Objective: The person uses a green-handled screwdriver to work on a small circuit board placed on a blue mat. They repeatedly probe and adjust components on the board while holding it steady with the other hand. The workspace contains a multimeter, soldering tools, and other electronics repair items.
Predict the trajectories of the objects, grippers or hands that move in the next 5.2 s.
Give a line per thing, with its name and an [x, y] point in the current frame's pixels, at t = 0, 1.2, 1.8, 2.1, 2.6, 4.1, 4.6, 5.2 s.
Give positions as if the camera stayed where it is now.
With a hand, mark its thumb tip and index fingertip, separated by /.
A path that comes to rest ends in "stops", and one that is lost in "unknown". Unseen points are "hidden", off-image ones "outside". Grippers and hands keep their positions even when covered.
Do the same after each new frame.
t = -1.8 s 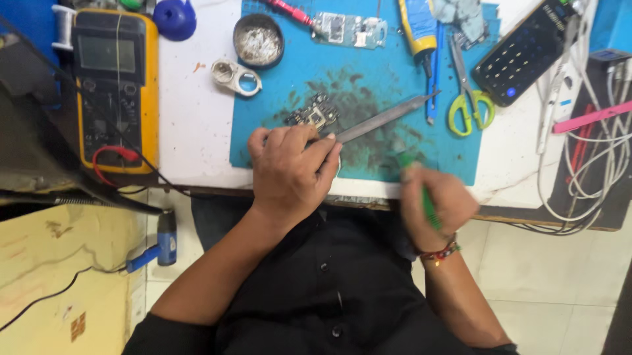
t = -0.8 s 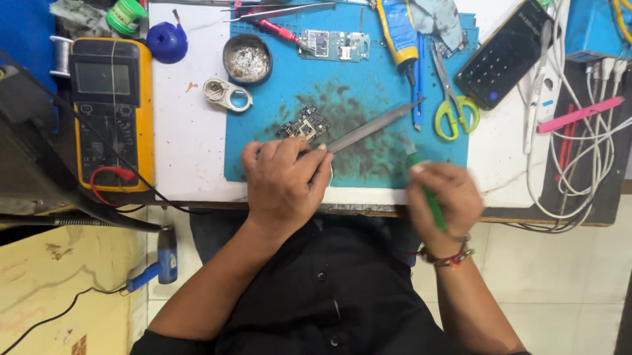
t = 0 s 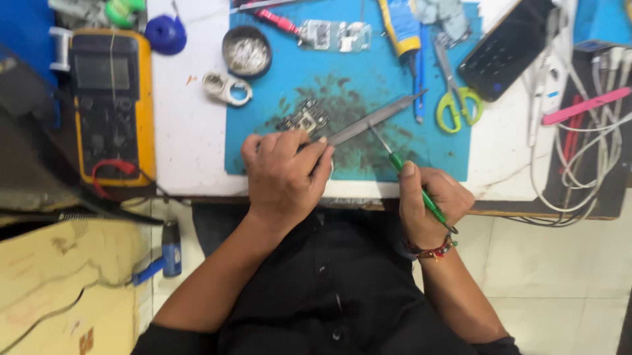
green-handled screwdriver-like tool: [407, 175] [477, 163] [457, 175] [379, 184] [358, 176] stops
flat metal file: [370, 120] [394, 101] [401, 83] stops
left hand: [330, 152]/[323, 150] [377, 120]/[364, 125] [325, 131]/[311, 105] [303, 158]/[280, 120] [304, 159]/[287, 123] stops
right hand: [410, 163]/[411, 171] [507, 173]/[492, 165] [480, 188]/[469, 166] [377, 182]/[385, 170] [355, 178]/[361, 171] stops

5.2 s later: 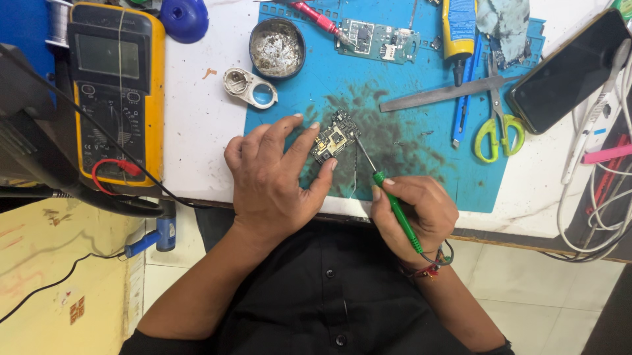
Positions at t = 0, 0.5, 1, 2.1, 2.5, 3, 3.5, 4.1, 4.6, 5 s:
green-handled screwdriver-like tool: [384, 187] [383, 187] [383, 189] [397, 186] [384, 182] stops
small black circuit board: [334, 138] [334, 137] [334, 137] [347, 152] stops
left hand: [330, 164]/[315, 126] [329, 164]/[315, 126] [330, 165]/[316, 126] [357, 181]/[333, 122] [354, 178]/[332, 126] stops
right hand: [379, 189]/[389, 183] [377, 189]/[388, 184] [376, 192]/[386, 186] [391, 187]/[404, 177] [376, 182]/[389, 176] stops

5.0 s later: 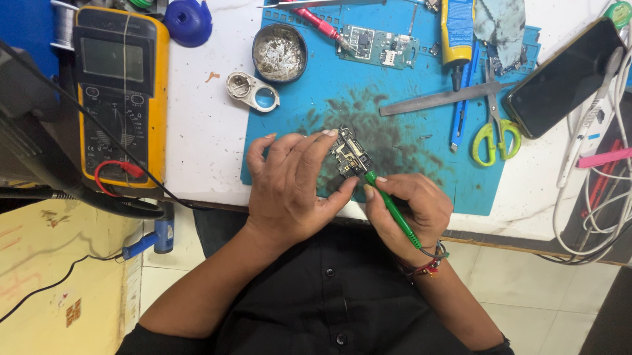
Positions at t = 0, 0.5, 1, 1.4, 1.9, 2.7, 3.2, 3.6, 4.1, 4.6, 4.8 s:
green-handled screwdriver-like tool: [376, 185] [378, 184] [378, 183] [390, 179] [384, 179] stops
right hand: [370, 186]/[381, 181] [372, 185]/[383, 180] [370, 185]/[382, 180] [386, 181]/[393, 173] [380, 178]/[388, 175] stops

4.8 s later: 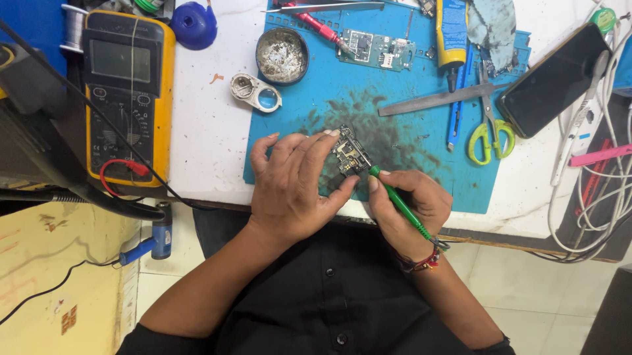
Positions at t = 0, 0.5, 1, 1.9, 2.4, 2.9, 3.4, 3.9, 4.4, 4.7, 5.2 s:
green-handled screwdriver-like tool: [381, 179] [382, 180] [382, 179] [381, 179] [381, 179] [382, 180] [396, 181] [409, 178] [395, 180] [394, 181] [382, 184]
small black circuit board: [349, 153] [349, 153] [349, 152] [350, 152] [349, 152] [350, 154] [350, 154] [353, 147] [361, 135] stops
left hand: [352, 179]/[334, 133] [354, 180]/[334, 132] [353, 179]/[334, 133] [352, 180]/[334, 132] [353, 180]/[334, 132] [352, 180]/[335, 134] [356, 180]/[333, 133] [352, 161]/[348, 112] [346, 162]/[339, 114] [352, 168]/[341, 125] [347, 177]/[347, 154]
right hand: [376, 179]/[385, 175] [375, 180]/[384, 177] [376, 179]/[385, 175] [376, 179]/[385, 176] [374, 179]/[383, 175] [375, 179]/[385, 176] [392, 180]/[401, 174] [405, 180]/[417, 173] [391, 181]/[400, 175] [390, 181]/[399, 176] [374, 182]/[384, 179]

